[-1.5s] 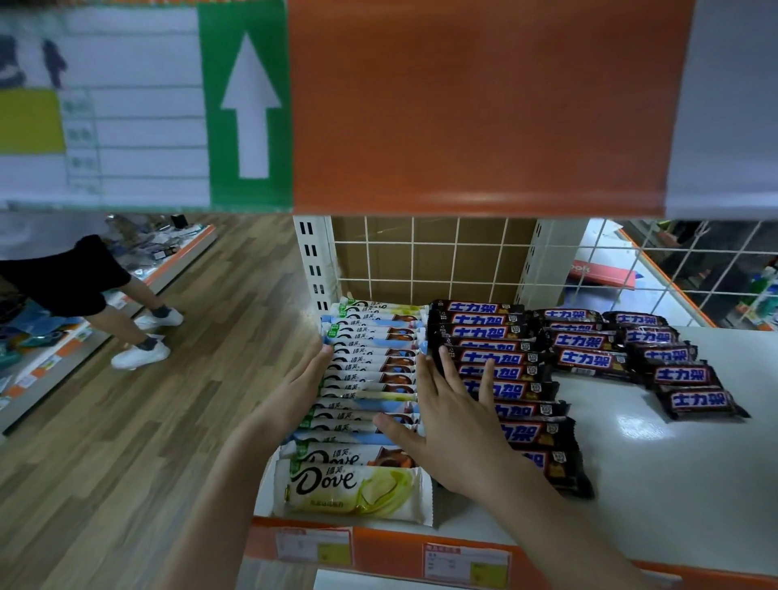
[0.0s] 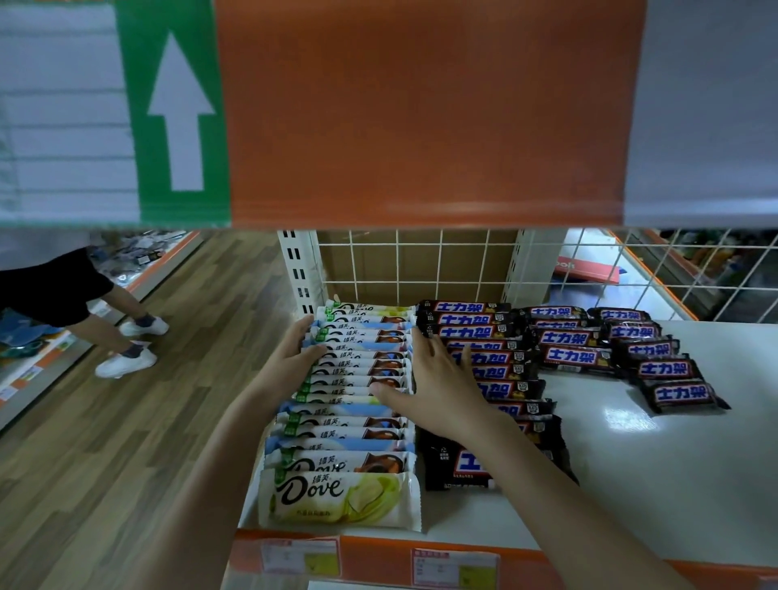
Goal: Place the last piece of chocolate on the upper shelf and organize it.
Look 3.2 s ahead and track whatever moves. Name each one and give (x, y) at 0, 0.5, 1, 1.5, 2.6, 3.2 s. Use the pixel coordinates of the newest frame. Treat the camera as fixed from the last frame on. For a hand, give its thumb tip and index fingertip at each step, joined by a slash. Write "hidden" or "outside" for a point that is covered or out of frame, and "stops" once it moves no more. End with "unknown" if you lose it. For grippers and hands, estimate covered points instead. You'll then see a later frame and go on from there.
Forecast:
left hand: (327, 343)/(317, 313) (322, 345)/(318, 322) (329, 368)/(314, 331) (349, 372)/(318, 329) (335, 472)/(323, 393) (332, 474)/(323, 407)
right hand: (371, 381)/(412, 320) (366, 357)/(401, 318) (369, 380)/(391, 355) (352, 382)/(395, 336) (346, 481)/(354, 403) (349, 483)/(355, 411)

